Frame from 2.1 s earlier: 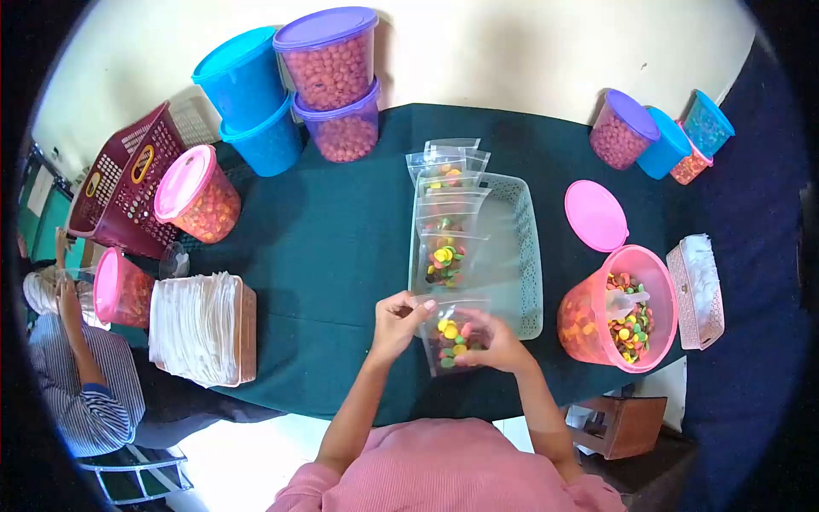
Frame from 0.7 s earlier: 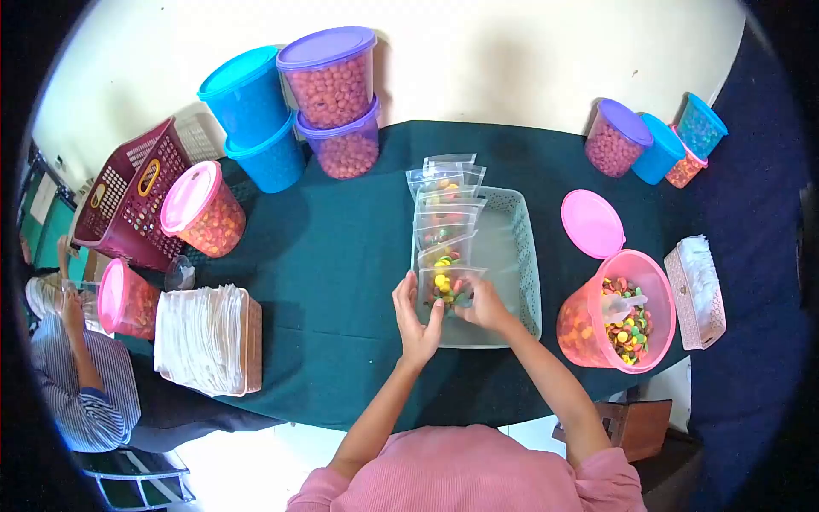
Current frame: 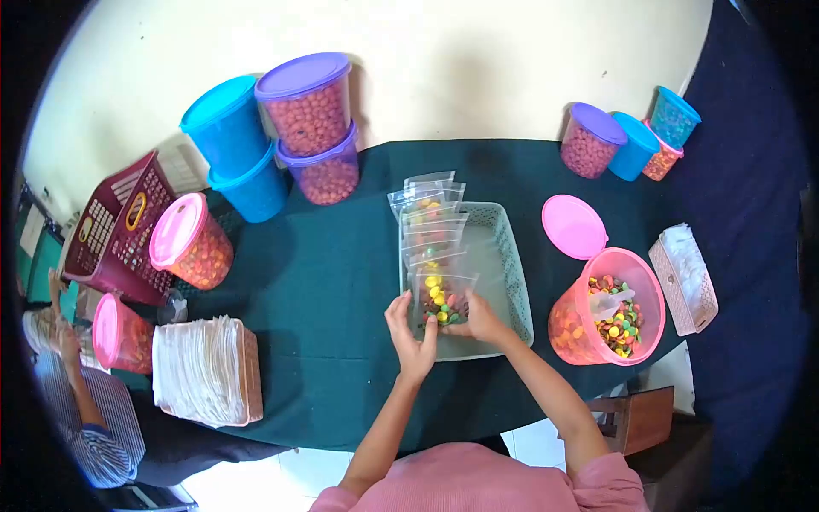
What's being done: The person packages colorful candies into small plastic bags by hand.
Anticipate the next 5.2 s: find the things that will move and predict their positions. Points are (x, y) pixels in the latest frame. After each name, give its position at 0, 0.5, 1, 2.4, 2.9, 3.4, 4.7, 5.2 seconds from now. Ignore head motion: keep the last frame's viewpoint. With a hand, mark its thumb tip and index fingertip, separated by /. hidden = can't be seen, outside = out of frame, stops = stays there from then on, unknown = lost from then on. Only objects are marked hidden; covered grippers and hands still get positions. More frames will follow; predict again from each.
left hand: (431, 318)/(408, 294) (430, 318)/(406, 297) (441, 322)/(407, 306) (446, 324)/(413, 306) (446, 324)/(406, 306) (452, 325)/(414, 300) (541, 346)/(515, 310) (624, 371)/(615, 341)
right hand: (444, 329)/(457, 299) (450, 332)/(455, 308) (439, 322)/(460, 281) (435, 331)/(457, 274) (437, 320)/(458, 271) (440, 326)/(460, 277) (570, 430)/(606, 355) (670, 434)/(687, 400)

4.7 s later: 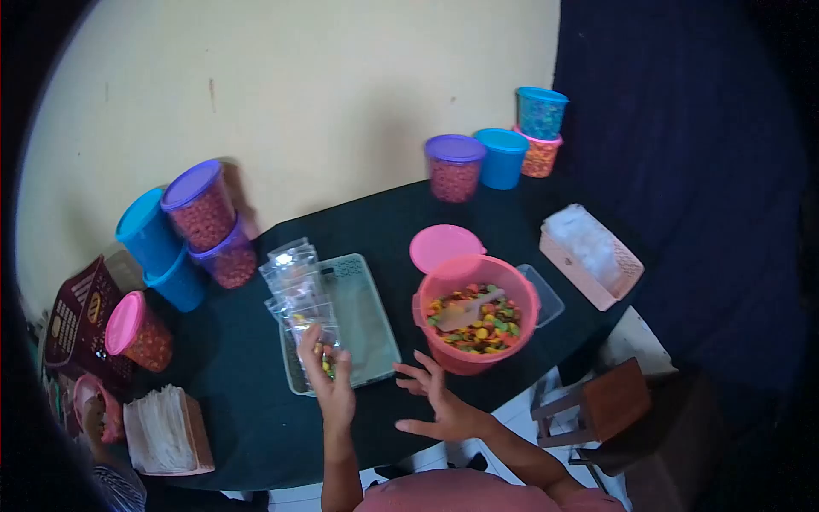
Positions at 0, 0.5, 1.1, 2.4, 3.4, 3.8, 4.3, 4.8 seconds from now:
left hand: (345, 355)/(318, 330) (488, 366)/(462, 341) (500, 336)/(483, 330) (617, 285)/(618, 270) stops
right hand: (400, 427)/(419, 354) (587, 414)/(598, 372) (542, 352)/(547, 336) (610, 297)/(611, 295) (609, 282)/(600, 256) (607, 284)/(600, 261) (610, 272)/(609, 256) (619, 254)/(619, 250)

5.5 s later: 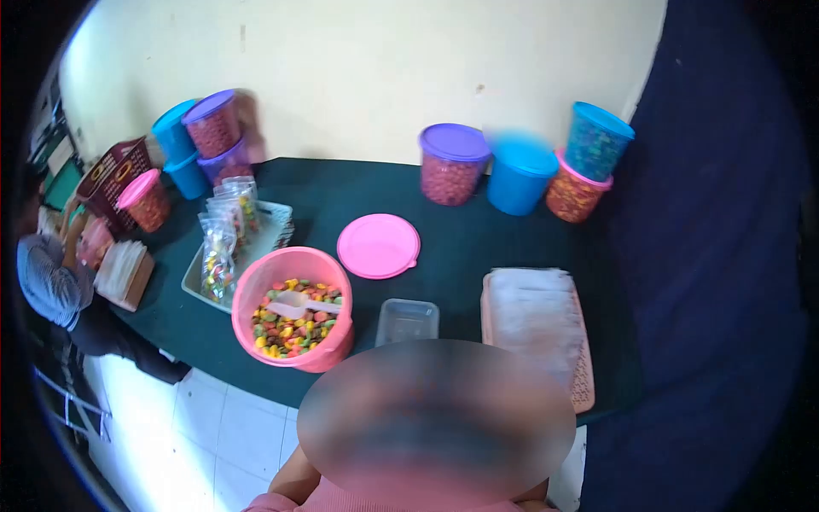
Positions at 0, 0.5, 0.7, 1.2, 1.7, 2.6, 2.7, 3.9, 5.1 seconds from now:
clear plastic zip bag: (462, 371) (367, 334) (244, 275) (200, 266) (204, 283) (213, 315) (213, 315) (227, 317) (188, 340)
left hand: (388, 385)/(400, 375) (251, 376)/(254, 364) (217, 339)/(213, 336) (224, 341)/(204, 343) (174, 323)/(247, 293) (228, 316)/(257, 293) (223, 313)/(255, 295) (203, 338)/(230, 298) (187, 374)/(213, 326)
right hand: (477, 398)/(476, 385) (362, 358)/(366, 344) (301, 327)/(313, 311) (222, 339)/(220, 315) (234, 332)/(216, 311) (248, 328)/(252, 325) (246, 333)/(248, 328) (259, 364)/(248, 347) (207, 370)/(199, 362)

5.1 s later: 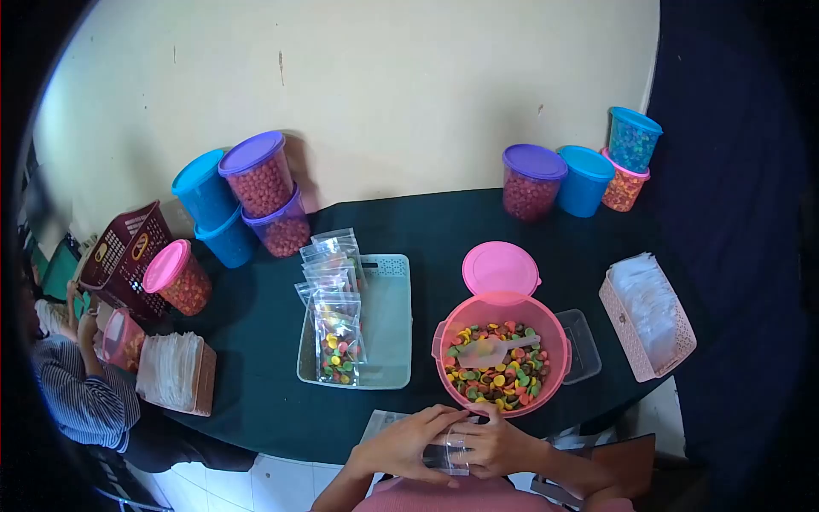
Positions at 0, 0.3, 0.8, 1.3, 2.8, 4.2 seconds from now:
clear plastic zip bag: (422, 444) (429, 449) (449, 443) (470, 434) (442, 385) (433, 325)
translucent plastic scoop: (490, 351) (490, 351) (490, 351) (486, 351) (523, 374) (461, 374)
left hand: (455, 481)/(467, 411) (452, 482)/(457, 415) (471, 476)/(453, 410) (492, 463)/(469, 398) (503, 402)/(520, 359) (435, 350)/(459, 320)
right hand: (464, 462)/(451, 459) (464, 462)/(451, 463) (496, 365)/(487, 330) (514, 356)/(501, 351) (551, 381)/(533, 346) (510, 404)/(507, 420)

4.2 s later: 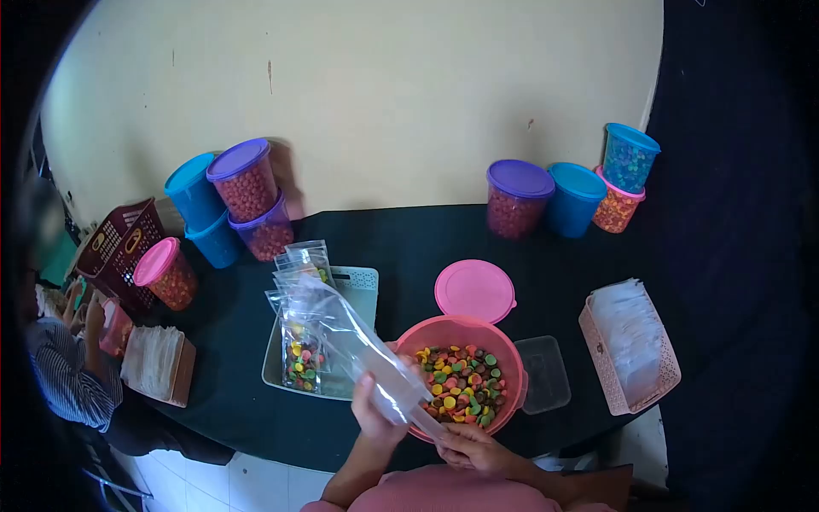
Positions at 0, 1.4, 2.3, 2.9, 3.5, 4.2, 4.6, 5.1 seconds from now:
clear plastic zip bag: (358, 348) (389, 409) (400, 378) (428, 435) (419, 452) (379, 440) (368, 431) (366, 432)
translucent plastic scoop: (399, 397) (407, 414) (425, 392) (452, 435) (435, 446) (433, 455) (473, 410) (465, 359)
left hand: (355, 373)/(389, 346) (337, 379)/(347, 399) (313, 408)/(272, 343) (438, 456)/(440, 413) (428, 470)/(436, 419) (435, 472)/(441, 431) (382, 461)/(379, 411) (388, 458)/(366, 406)
right hand: (441, 435)/(438, 450) (462, 423)/(450, 431) (482, 403)/(473, 420) (474, 440)/(474, 439) (474, 454)/(480, 446) (462, 452)/(464, 441) (516, 426)/(527, 410) (472, 361)/(490, 354)

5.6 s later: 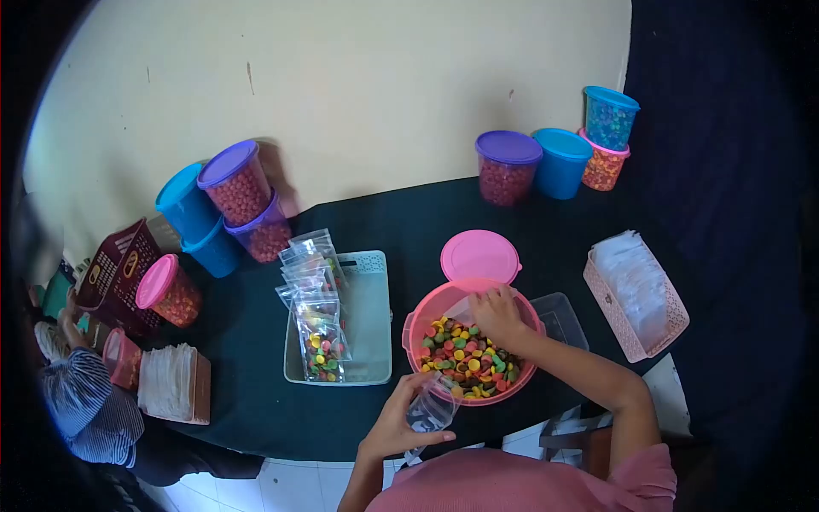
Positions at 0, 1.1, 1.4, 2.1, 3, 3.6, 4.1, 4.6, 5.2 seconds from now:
clear plastic zip bag: (431, 408) (430, 403) (418, 386) (402, 387) (398, 375) (404, 376) (406, 373) (414, 369) (429, 358)
translucent plastic scoop: (463, 311) (464, 353) (473, 342) (490, 325) (488, 323) (479, 327) (479, 325) (480, 319) (481, 310)
left hand: (452, 437)/(433, 376) (457, 421)/(442, 367) (439, 401)/(427, 356) (460, 374)/(450, 323) (477, 368)/(468, 314) (474, 364)/(460, 315) (481, 369)/(461, 311) (478, 360)/(464, 305) (490, 346)/(469, 281)
right hand: (477, 313)/(480, 304) (479, 348)/(463, 355) (477, 332)/(464, 330) (504, 350)/(486, 308) (481, 343)/(482, 318) (474, 335)/(473, 314) (482, 336)/(467, 307) (503, 344)/(476, 304) (507, 326)/(481, 288)

